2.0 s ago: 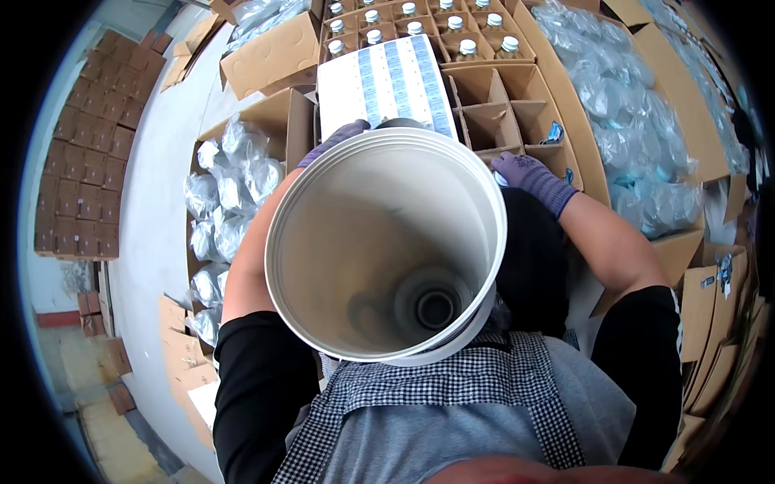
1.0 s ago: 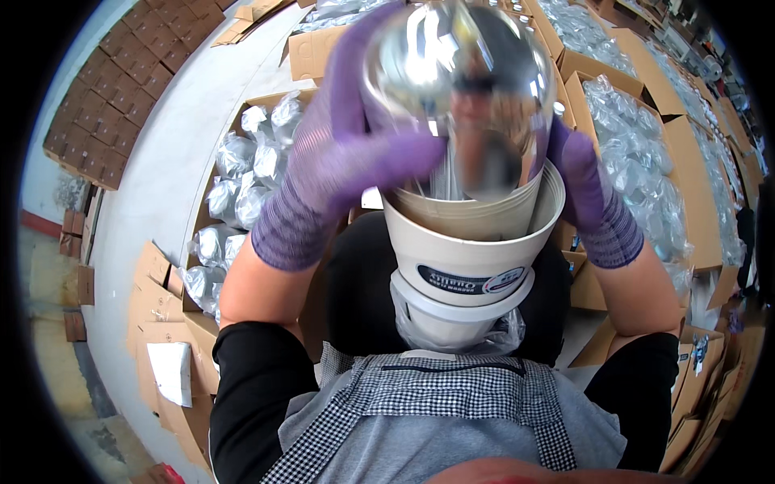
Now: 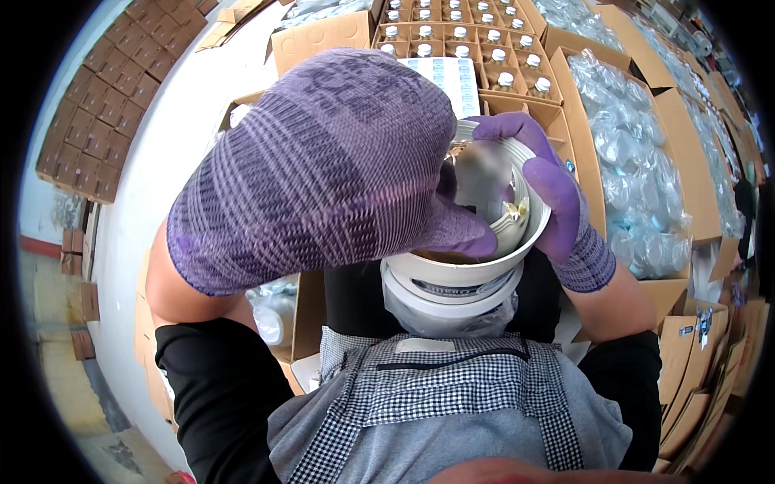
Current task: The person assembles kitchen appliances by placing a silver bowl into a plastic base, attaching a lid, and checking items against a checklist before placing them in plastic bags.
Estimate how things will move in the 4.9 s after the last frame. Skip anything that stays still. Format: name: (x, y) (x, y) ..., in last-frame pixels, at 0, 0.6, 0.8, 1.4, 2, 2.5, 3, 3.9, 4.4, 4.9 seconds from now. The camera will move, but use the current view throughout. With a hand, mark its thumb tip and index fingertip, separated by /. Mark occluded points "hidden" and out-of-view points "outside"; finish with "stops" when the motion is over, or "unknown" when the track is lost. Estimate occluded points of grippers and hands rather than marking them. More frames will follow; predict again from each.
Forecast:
beige plastic flask body: (460, 269) (426, 244) (438, 238) (444, 280) (457, 250) (450, 278) (443, 272) (431, 262) (426, 261) (453, 254)
shiny silver flask liner: (482, 194) (429, 223) (437, 221) hidden hidden hidden hidden hidden hidden hidden
round gray plastic lid: hidden (412, 141) (406, 115) (442, 173) (495, 150) (453, 174) (451, 170) (460, 174) (453, 174) (484, 161)
clear plastic bag: (451, 317) (460, 315) (464, 315) (476, 312) (464, 306) (462, 311) (465, 309) (478, 305) (485, 297) (478, 304)
left hand: (444, 234)/(411, 164) (424, 219)/(425, 131) (389, 91)/(367, 86) (372, 295)/(442, 156) (486, 196)/(467, 144) (383, 226)/(418, 156) (389, 239)/(421, 154) (424, 197)/(451, 151) (418, 193)/(442, 144) (514, 234)/(497, 160)
right hand: (524, 166)/(482, 133) (423, 164)/(413, 141) (408, 124)/(419, 103) (542, 108)/(453, 87) (472, 93)/(422, 100) (534, 133)/(518, 116) (540, 149)/(506, 131) (510, 128)/(474, 116) (509, 133)/(466, 112) (499, 114)/(469, 105)

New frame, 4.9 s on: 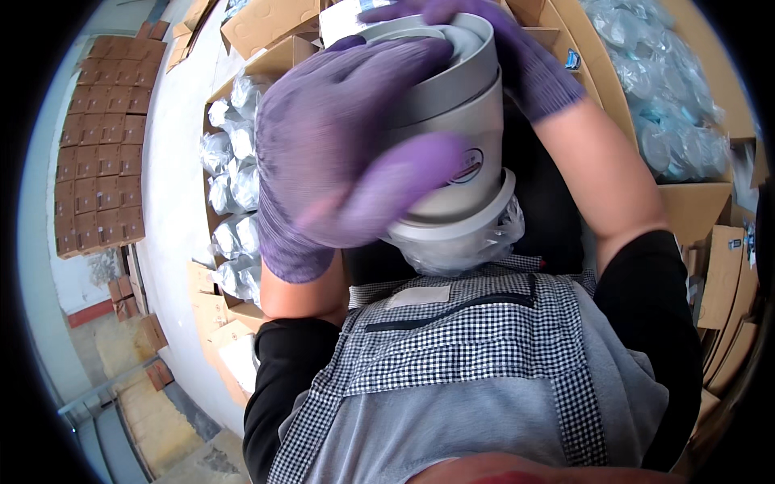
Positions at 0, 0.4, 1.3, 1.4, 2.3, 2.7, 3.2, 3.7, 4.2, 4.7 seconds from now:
beige plastic flask body: (451, 181) (424, 169) (426, 175) (439, 175) (409, 171) (416, 175) (429, 178) (428, 179) (427, 176) (416, 174)
round gray plastic lid: (434, 67) (395, 71) (401, 65) (431, 58) (404, 62) (390, 64) (413, 62) (407, 66) (395, 67) (385, 63)
clear plastic bag: (460, 248) (458, 230) (442, 246) (448, 247) (423, 244) (432, 246) (441, 260) stops
left hand: (461, 152)/(430, 58) (370, 72)/(390, 48) (329, 75)/(339, 50) (366, 71)/(354, 51) (326, 84)/(377, 49) (290, 60)/(341, 28) (328, 82)/(365, 58) (325, 79)/(347, 57) (305, 66)/(360, 53) (279, 68)/(327, 34)
right hand: (433, 6)/(388, 11) (398, 18)/(355, 33) (429, 7)/(401, 37) (409, 4)/(389, 31) outside/(393, 27) outside/(393, 16) (440, 2)/(409, 26) outside/(369, 23) (417, 18)/(402, 19) outside/(398, 25)

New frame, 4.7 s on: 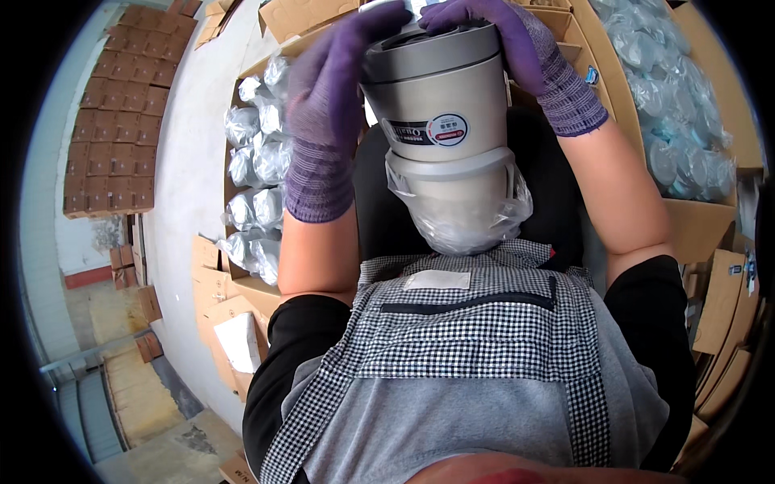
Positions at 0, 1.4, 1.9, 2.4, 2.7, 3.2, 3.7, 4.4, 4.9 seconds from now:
beige plastic flask body: (446, 145) (446, 151) (457, 166) (463, 161) (446, 153) (457, 158) (445, 177) (530, 182) (480, 177)
round gray plastic lid: (430, 48) (425, 61) (448, 66) (467, 61) (436, 62) (461, 56) (464, 92) (603, 114) (536, 99)
clear plastic bag: (463, 224) (457, 227) (447, 223) (455, 220) (450, 210) (458, 215) (436, 226) (463, 222) (419, 221)
left hand: (343, 35)/(383, 18) (327, 43)/(396, 65) (477, 117)/(417, 65) (447, 74)/(439, 57) (371, 51)/(420, 51) (451, 93)/(445, 52) (370, 90)/(421, 84) (508, 130)/(506, 99) (442, 114)/(446, 72)
right hand: outside/(443, 20) (473, 28)/(459, 35) (479, 39)/(455, 40) (453, 14)/(412, 17) (443, 3)/(397, 25) (476, 8)/(451, 46) (540, 59)/(505, 77) (544, 145)/(524, 107) outside

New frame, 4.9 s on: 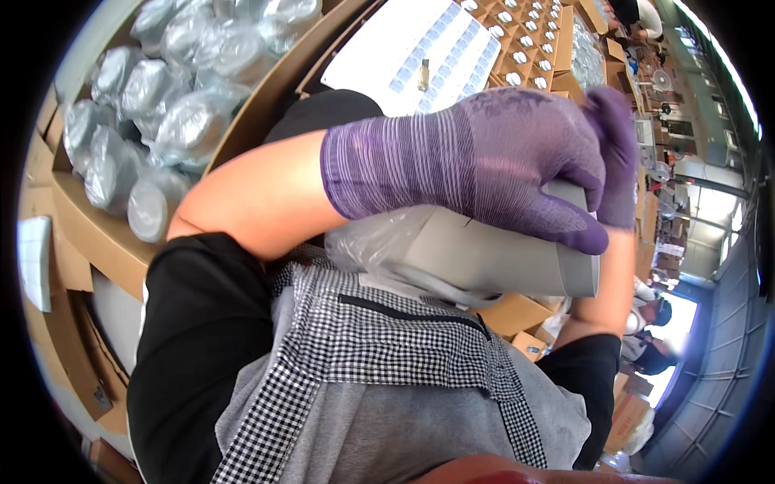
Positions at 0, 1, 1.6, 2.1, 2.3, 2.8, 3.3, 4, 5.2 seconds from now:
beige plastic flask body: (478, 248) (487, 228) (435, 198) (441, 208) (444, 214) (457, 198) (468, 226) (459, 213) (457, 216)
round gray plastic lid: (576, 248) (574, 185) (500, 115) (514, 132) (520, 140) (539, 137) (577, 192) (578, 167) (577, 172)
clear plastic bag: (375, 242) (401, 246) (395, 264) (392, 258) (396, 259) (409, 262) (419, 272) (414, 255) (416, 247)
small metal scraper blade: (424, 75) hidden hidden hidden hidden hidden hidden (496, 206) (554, 253)
small dark brush: hidden hidden (519, 232) (563, 183) (491, 210) hidden hidden hidden hidden
small bright blue barcode sticker: hidden hidden hidden hidden hidden hidden (507, 228) (496, 194) (516, 224)
left hand: (578, 247)/(570, 198) (614, 129)/(562, 138) (538, 11)/(502, 68) (528, 24)/(506, 74) (527, 30)/(503, 76) (536, 18)/(557, 100) (599, 277)/(611, 213) (567, 190)/(563, 143) (579, 205)/(563, 150)
right hand: (602, 111)/(590, 94) (520, 200)/(521, 179) (508, 240)/(513, 210) (576, 197)/(564, 196) (506, 200)/(514, 199) (575, 223)/(568, 191) (596, 148)/(590, 150) (496, 230)/(508, 217) (516, 239)/(526, 235)

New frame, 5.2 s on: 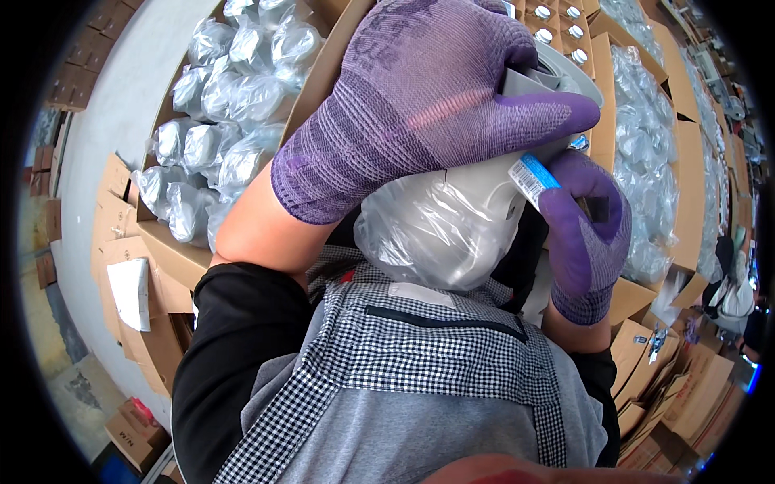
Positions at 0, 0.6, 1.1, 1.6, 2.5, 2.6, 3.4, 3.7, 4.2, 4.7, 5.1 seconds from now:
beige plastic flask body: (466, 188) (477, 175) (528, 123) stops
round gray plastic lid: (551, 85) (526, 66) outside stops
clear plastic bag: (436, 230) (445, 226) (426, 198) stops
white sheet of blue labels: (486, 9) (486, 9) (486, 9) (450, 38) (482, 42) (482, 30) (435, 31) (435, 31) (433, 32) (431, 34) outside
small metal scraper blade: (595, 208) hidden hidden hidden hidden hidden hidden hidden hidden hidden (512, 26)
left hand: (576, 127)/(533, 69) (540, 85)/(512, 41) outside (413, 74)/(376, 48) (450, 74)/(432, 84) (449, 64)/(438, 81) (437, 73)/(452, 67) (439, 80)/(447, 74) (430, 93)/(440, 82) (420, 89)/(427, 79) outside
right hand: (538, 199)/(550, 192) (569, 180)/(571, 176) (477, 48)/(467, 39) (479, 96)/(479, 75) (477, 93)/(489, 69) (462, 52)/(473, 47) (458, 93)/(473, 75) (459, 91)/(473, 79) (460, 83)/(467, 84) (481, 60)/(482, 66) (529, 4)/(520, 7)

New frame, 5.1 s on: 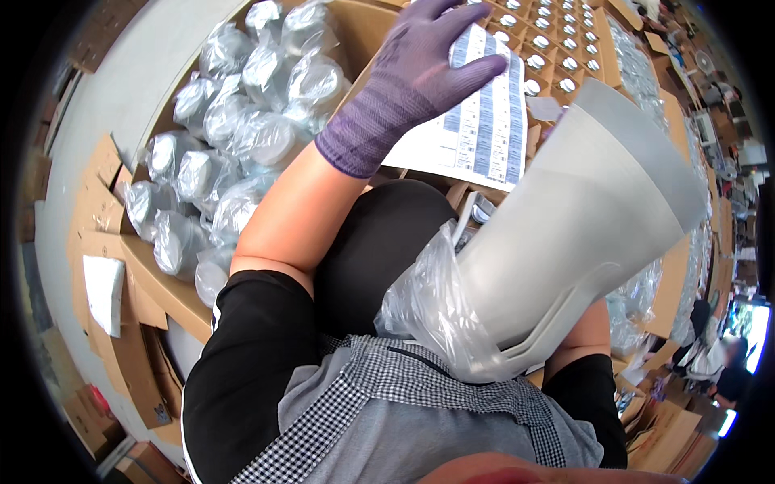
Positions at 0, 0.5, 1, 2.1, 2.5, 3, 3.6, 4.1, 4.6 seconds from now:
beige plastic flask body: (551, 248) (494, 268) (488, 285) (488, 266) (499, 275) (492, 268) (529, 368) (490, 361) (551, 372)
round gray plastic lid: (644, 151) (588, 214) (610, 241) (595, 198) (605, 221) (591, 196) (619, 418) (622, 434) (623, 446)
clear plastic bag: (436, 309) (445, 324) (445, 332) (440, 324) (449, 334) (454, 331) (551, 356) (517, 345) (597, 352)
small metal scraper blade: (544, 109) (576, 170) (614, 294) (602, 252) (591, 265) hidden hidden hidden (476, 143)
gray-blue and white product label: hidden (667, 215) (578, 320) (559, 251) (579, 292) (553, 272) hidden hidden (589, 444)
left hand: (505, 51)/(479, 20) (617, 149)/(593, 174) (590, 357)/(572, 280) (541, 274)/(514, 258) (582, 287)/(563, 223) (586, 220)/(583, 116) (593, 407)/(623, 367) outside/(611, 411) (460, 420)/(488, 405)
right hand: (566, 89)/(556, 90) (682, 256)/(671, 236) (600, 307)/(663, 243) (592, 252)/(632, 216) (646, 255)/(631, 216) (574, 126)/(544, 122) unknown

